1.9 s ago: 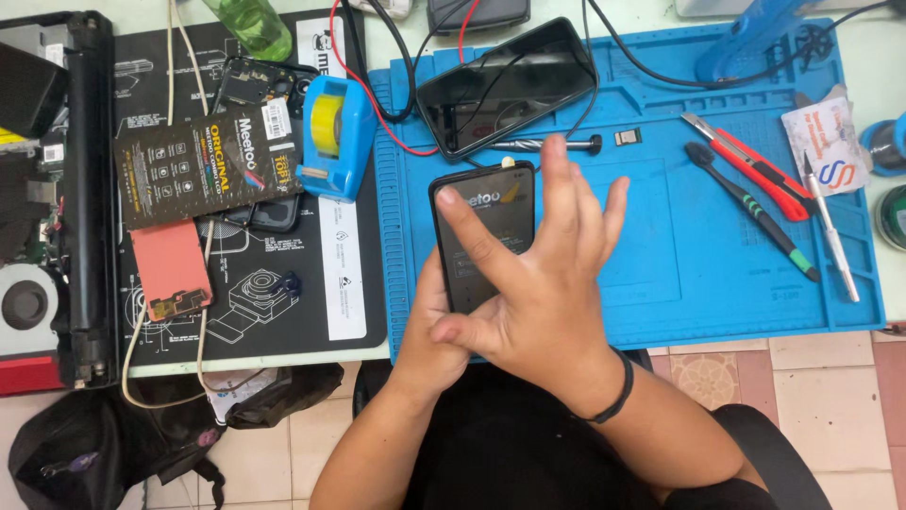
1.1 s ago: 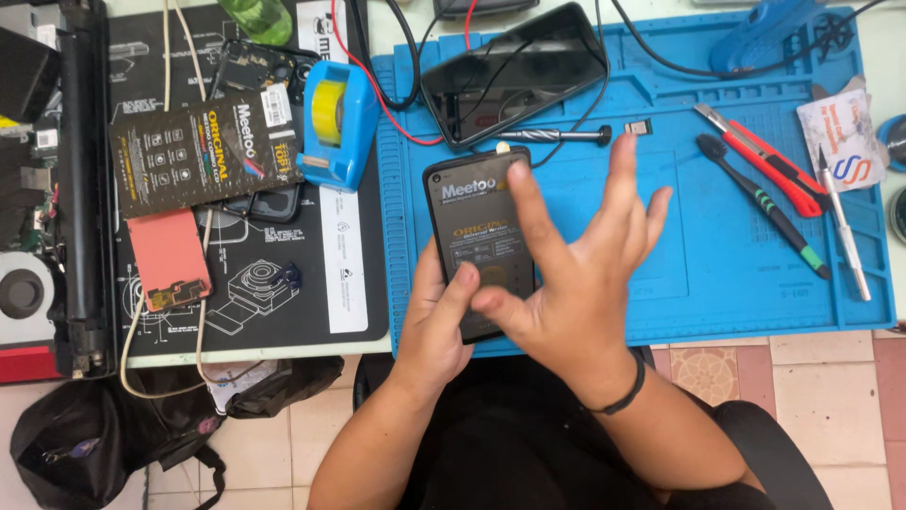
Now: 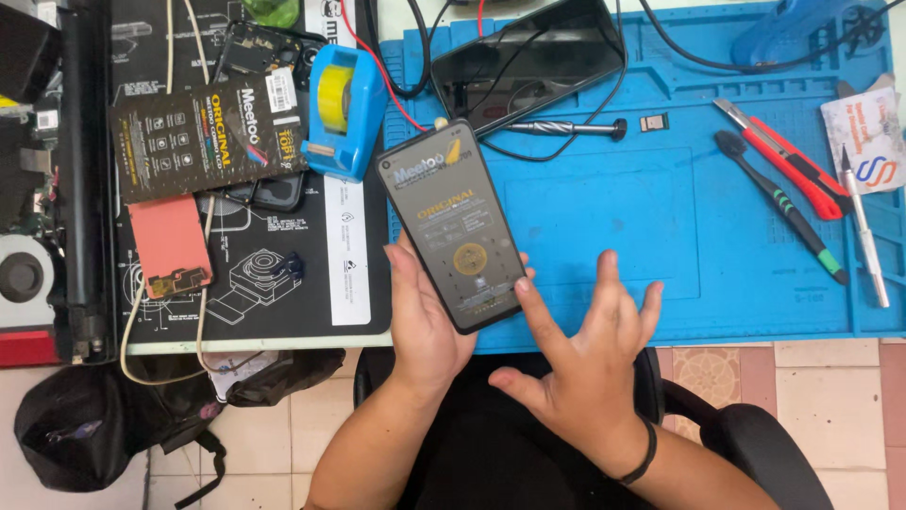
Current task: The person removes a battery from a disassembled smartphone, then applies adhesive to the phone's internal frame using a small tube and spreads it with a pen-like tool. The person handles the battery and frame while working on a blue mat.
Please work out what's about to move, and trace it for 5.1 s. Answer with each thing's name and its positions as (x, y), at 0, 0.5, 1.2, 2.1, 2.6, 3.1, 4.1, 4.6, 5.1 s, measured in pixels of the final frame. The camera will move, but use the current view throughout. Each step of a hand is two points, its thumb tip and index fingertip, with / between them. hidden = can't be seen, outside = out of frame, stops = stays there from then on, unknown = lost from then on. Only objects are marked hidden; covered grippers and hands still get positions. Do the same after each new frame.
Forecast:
smartphone frame with battery and circuit board: (454, 227) (443, 234) (474, 216) (498, 246) (487, 234) (518, 286) (488, 261) (523, 276) (537, 278)
phone display panel with yellow back: (454, 227) (443, 234) (476, 209) (498, 246) hidden hidden hidden hidden hidden
left hand: (383, 248)/(452, 211) (375, 257)/(440, 213) (397, 244)/(471, 191) (491, 258)/(492, 220) (527, 259)/(515, 206) (519, 312)/(554, 260) (472, 255)/(523, 225) (499, 255)/(552, 246) (517, 261)/(557, 250)
right hand: (486, 379)/(518, 285) (464, 401)/(487, 308) (429, 311)/(445, 196) (539, 306)/(548, 250) (505, 329)/(523, 283) (558, 267)/(565, 251) (559, 354)/(556, 333) (579, 371)/(567, 358) (567, 372)/(568, 365)

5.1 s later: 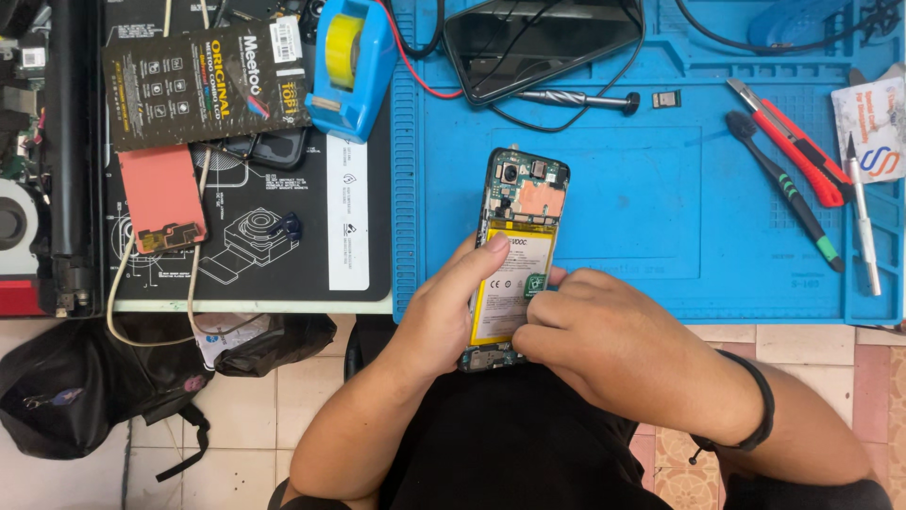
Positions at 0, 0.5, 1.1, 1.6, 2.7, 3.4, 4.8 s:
smartphone frame with battery and circuit board: (512, 259) (491, 247) (479, 223) (501, 233) (447, 245) (449, 258) (448, 273)
phone display panel with yellow back: hidden hidden hidden hidden (426, 279) (425, 304) hidden
left hand: (492, 239)/(537, 230) (461, 218)/(521, 215) (465, 248)/(484, 191) (515, 303)/(483, 189) (472, 303)/(423, 199) (478, 331)/(442, 202) (482, 365)/(454, 223)
right hand: (539, 360)/(540, 354) (535, 371)/(535, 336) (501, 336)/(523, 217) (529, 350)/(528, 236) (524, 368)/(548, 270) (539, 375)/(550, 274) (549, 395)/(564, 285)

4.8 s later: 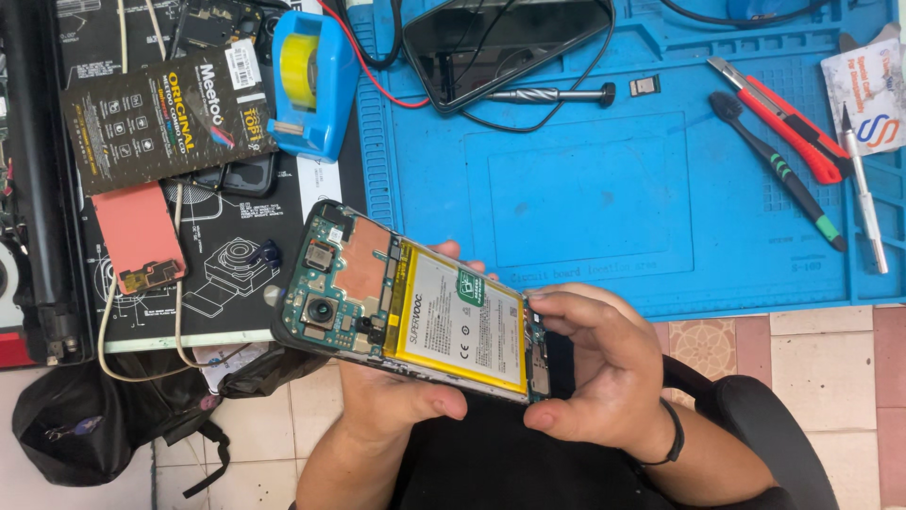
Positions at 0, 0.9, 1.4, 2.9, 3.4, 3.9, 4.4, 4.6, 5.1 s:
smartphone frame with battery and circuit board: (416, 302) (421, 316) (428, 311) (507, 251) (615, 195) (640, 182) (625, 189) (602, 212) (544, 252)
phone display panel with yellow back: hidden hidden hidden (440, 289) (280, 224) (139, 94) (132, 94) (140, 103) (140, 103)
left hand: (451, 404)/(421, 246) (457, 421)/(417, 251) (462, 411)/(425, 252) (470, 370)/(440, 241) (253, 241)/(263, 176) (122, 85)/(123, 69) (188, 123)/(136, 113) (362, 201)/(302, 116) (480, 298)/(464, 223)
right hand: (531, 422)/(543, 300) (538, 434)/(544, 306) (552, 432)/(556, 304) (642, 340)/(557, 282) (732, 273)/(636, 245) (762, 262)/(655, 243) (753, 260)/(642, 249) (743, 260)/(629, 250) (672, 211)/(613, 246)

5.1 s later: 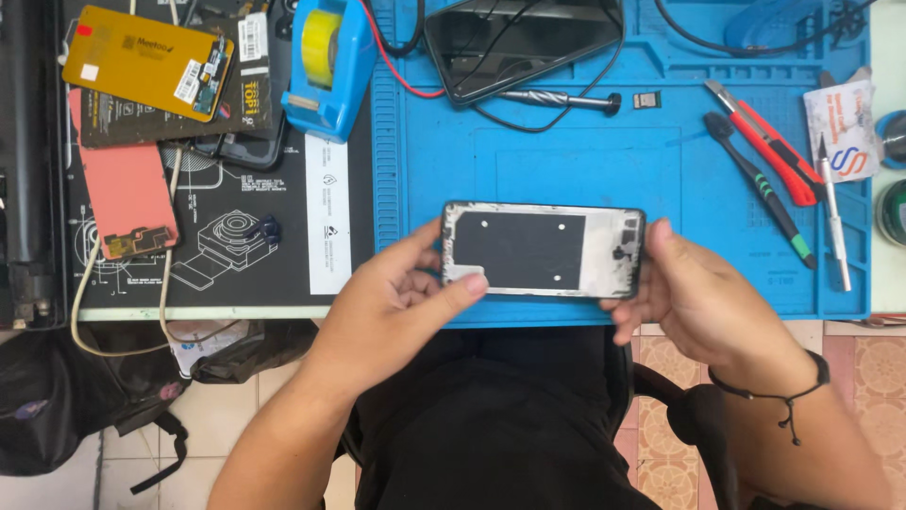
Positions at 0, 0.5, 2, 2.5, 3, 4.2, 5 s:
left hand: (479, 291)/(467, 218) (502, 321)/(478, 263) unknown
right hand: (665, 221)/(605, 252) (621, 277)/(634, 218) (672, 279)/(665, 271) (669, 265)/(666, 254) (665, 254)/(656, 217) outside unknown

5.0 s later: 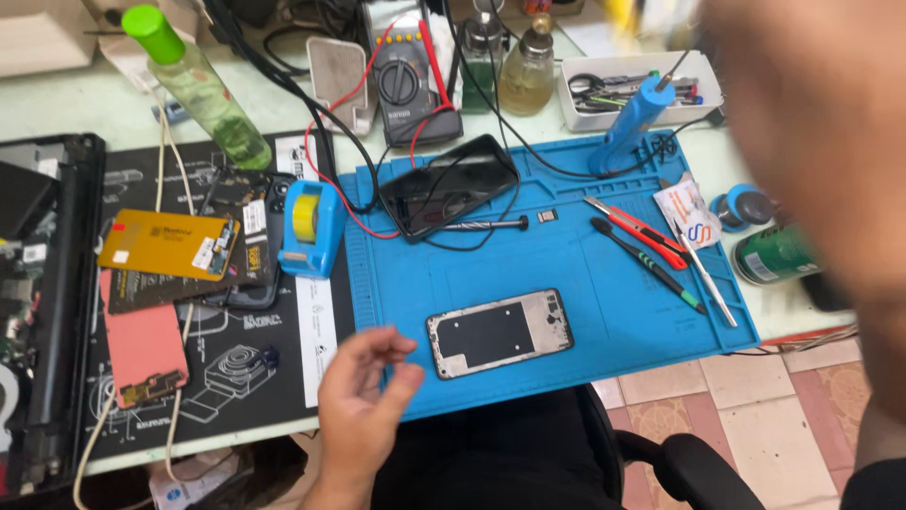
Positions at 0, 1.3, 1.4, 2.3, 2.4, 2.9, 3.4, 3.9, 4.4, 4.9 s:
yellow adhesive tube: hidden (583, 446) (603, 463) (608, 451) (626, 473) (698, 313) (625, 301) (503, 343) (503, 352) (501, 351)
white tube cap with pin: hidden (535, 490) (544, 502) (545, 455) (516, 424) (394, 290) (439, 296) stops
left hand: (419, 367)/(400, 320) (567, 490)/(555, 460) (573, 499)/(564, 467) (551, 472)/(535, 475) (540, 476)/(525, 495) (404, 306)/(379, 279) (462, 400)/(410, 289) (471, 398)/(415, 294) (481, 400)/(424, 296) (481, 403)/(419, 295)

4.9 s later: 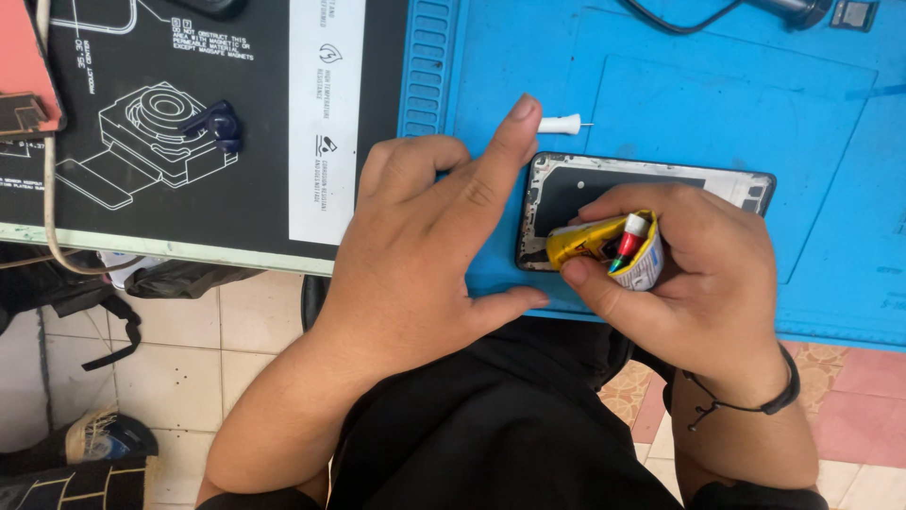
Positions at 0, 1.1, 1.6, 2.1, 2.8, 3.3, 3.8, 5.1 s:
yellow adhesive tube: (606, 246) (613, 245) (618, 237) (623, 233) (659, 177) (639, 192) (635, 193) (629, 191)
left hand: (544, 312)/(532, 108) (547, 324)/(528, 110) (546, 322)/(531, 110) (545, 321)/(530, 113) (544, 337)/(548, 227) (542, 343)/(551, 243) (540, 341)/(548, 244) (538, 336)/(541, 236)
right hand: (573, 264)/(599, 207) (574, 253)/(609, 201) (579, 246)/(613, 198) (585, 243)/(616, 195) (613, 192)/(660, 146) (589, 208)/(636, 154) (584, 208)/(631, 154) (584, 197)/(633, 150)

